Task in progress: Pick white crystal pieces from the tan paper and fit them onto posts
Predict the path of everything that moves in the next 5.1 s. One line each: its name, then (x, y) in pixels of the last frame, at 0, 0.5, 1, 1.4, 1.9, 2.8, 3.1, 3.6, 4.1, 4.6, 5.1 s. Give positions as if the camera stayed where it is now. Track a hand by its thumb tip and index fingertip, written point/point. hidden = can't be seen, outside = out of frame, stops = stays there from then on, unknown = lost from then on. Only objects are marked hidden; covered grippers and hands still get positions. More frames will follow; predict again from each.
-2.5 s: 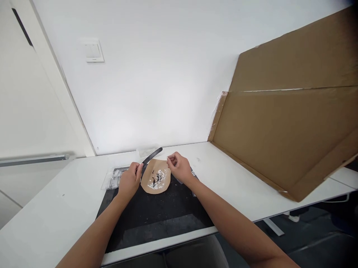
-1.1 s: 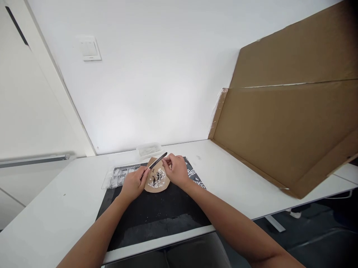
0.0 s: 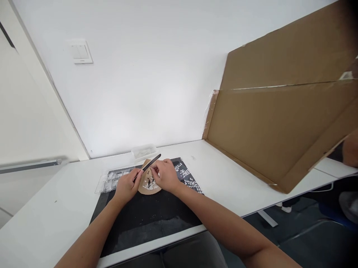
small clear nail tip: (150, 167) (152, 166) (155, 163) (160, 158) (159, 159) (152, 165) (161, 156) (157, 161) (150, 169) (153, 167) (158, 161)
right hand: (152, 169)/(153, 170) (154, 166)/(154, 167) (156, 164)/(157, 165) (161, 159)/(162, 161) (160, 160)/(161, 162) (154, 166)/(155, 167) (162, 159)/(163, 161) (158, 162)/(159, 164) (152, 171)/(152, 172) (155, 167)/(155, 169) (158, 162)/(160, 164)

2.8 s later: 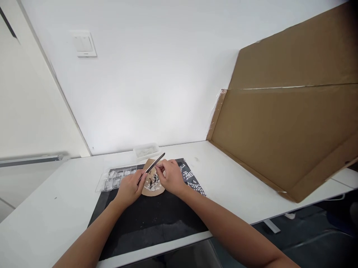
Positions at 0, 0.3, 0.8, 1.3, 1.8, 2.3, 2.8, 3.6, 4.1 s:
small clear nail tip: (155, 166) (164, 157) (160, 162) (152, 170) (155, 168) (161, 162) (164, 159) (151, 173) (154, 169)
right hand: (157, 167)/(158, 168) (165, 160)/(166, 162) (161, 163)/(162, 166) (154, 172)/(155, 173) (158, 169)/(158, 171) (162, 163)/(163, 166) (165, 159)/(167, 162) (153, 174)/(155, 176) (156, 170)/(158, 172)

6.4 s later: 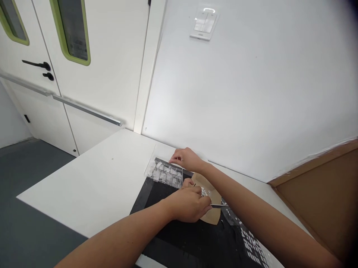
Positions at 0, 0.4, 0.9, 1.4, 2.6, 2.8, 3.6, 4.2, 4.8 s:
black nail file: (216, 206) (214, 207) (215, 205) (217, 192) (217, 190) (214, 191) (211, 186) (213, 186) (215, 188)
small clear nail tip: hidden hidden (169, 161) (215, 160) (231, 190) (235, 189) (235, 186) (238, 187) (237, 190)
left hand: (211, 208)/(204, 204) (210, 208)/(203, 204) (210, 208)/(203, 203) (204, 196)/(202, 196) (206, 201)/(211, 198) (206, 203)/(210, 197) (204, 196)/(205, 189) (205, 197)/(208, 188) (207, 198)/(209, 191)
right hand: (169, 161)/(172, 164) (166, 172)/(167, 169) (170, 163)/(171, 163) (217, 161)/(218, 164) (234, 193)/(235, 191) (238, 192)/(237, 189) (238, 191)/(235, 188) (240, 193)/(240, 188) (241, 192)/(242, 198)

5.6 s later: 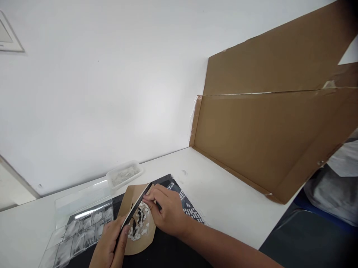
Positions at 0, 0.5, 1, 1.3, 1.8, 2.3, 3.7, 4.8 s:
small clear nail tip: (143, 199) (142, 200) (144, 196) (139, 204) (142, 200) (144, 197) (142, 202) (143, 200)
left hand: (128, 230)/(132, 214) (129, 229)/(134, 218) (129, 229)/(133, 220) (129, 228)/(134, 218) (129, 227)/(134, 218) (129, 228)/(134, 220) (129, 230)/(134, 225) (126, 229)/(131, 222)
right hand: (148, 200)/(147, 203) (148, 200)/(150, 206) (149, 195)/(151, 203) (145, 202)/(146, 210) (146, 200)/(148, 206) stops

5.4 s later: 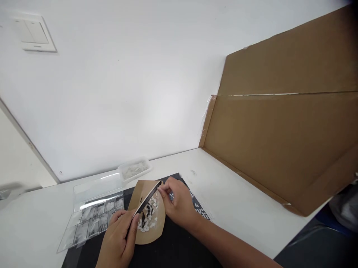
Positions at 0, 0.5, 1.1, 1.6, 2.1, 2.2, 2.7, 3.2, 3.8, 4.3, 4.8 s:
small clear nail tip: (158, 188) (157, 188) (153, 195) (152, 197) (154, 195) (150, 201) (148, 205) (151, 199) (157, 190) (154, 192) (151, 197)
right hand: (161, 190)/(163, 195) (161, 190)/(163, 195) (158, 195)/(160, 200) (156, 198)/(158, 202) (158, 195)/(160, 200) (155, 202)/(157, 205) (153, 206)/(156, 208) (155, 201)/(158, 205) (159, 192)/(161, 197) (157, 194)/(159, 198) (154, 198)/(157, 202)

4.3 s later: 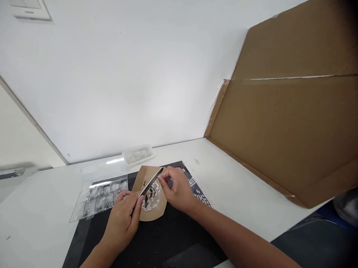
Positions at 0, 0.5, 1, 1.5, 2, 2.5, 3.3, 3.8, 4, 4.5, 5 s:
small clear nail tip: (158, 176) (154, 181) (151, 185) (158, 175) (156, 176) (151, 184) (150, 185) (159, 173) (155, 179) (163, 169) (156, 178)
right hand: (160, 178)/(162, 182) (157, 182)/(160, 186) (155, 185)/(156, 188) (159, 179)/(161, 183) (157, 180)/(159, 185) (154, 185)/(157, 190) (155, 182)/(158, 187) (161, 174)/(164, 180) (158, 179)/(161, 185) (164, 170)/(168, 174) (159, 179)/(161, 184)

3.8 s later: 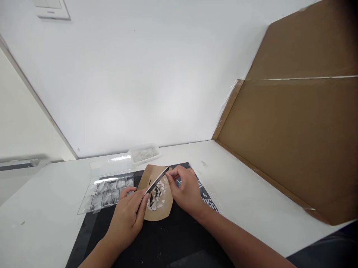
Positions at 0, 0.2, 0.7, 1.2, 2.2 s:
small clear nail tip: (166, 173) (161, 178) (170, 169) (163, 178) (158, 186)
right hand: (168, 175)/(171, 181) (165, 179)/(167, 185) (172, 170)/(175, 175) (166, 179)/(168, 184) (161, 186)/(163, 191)

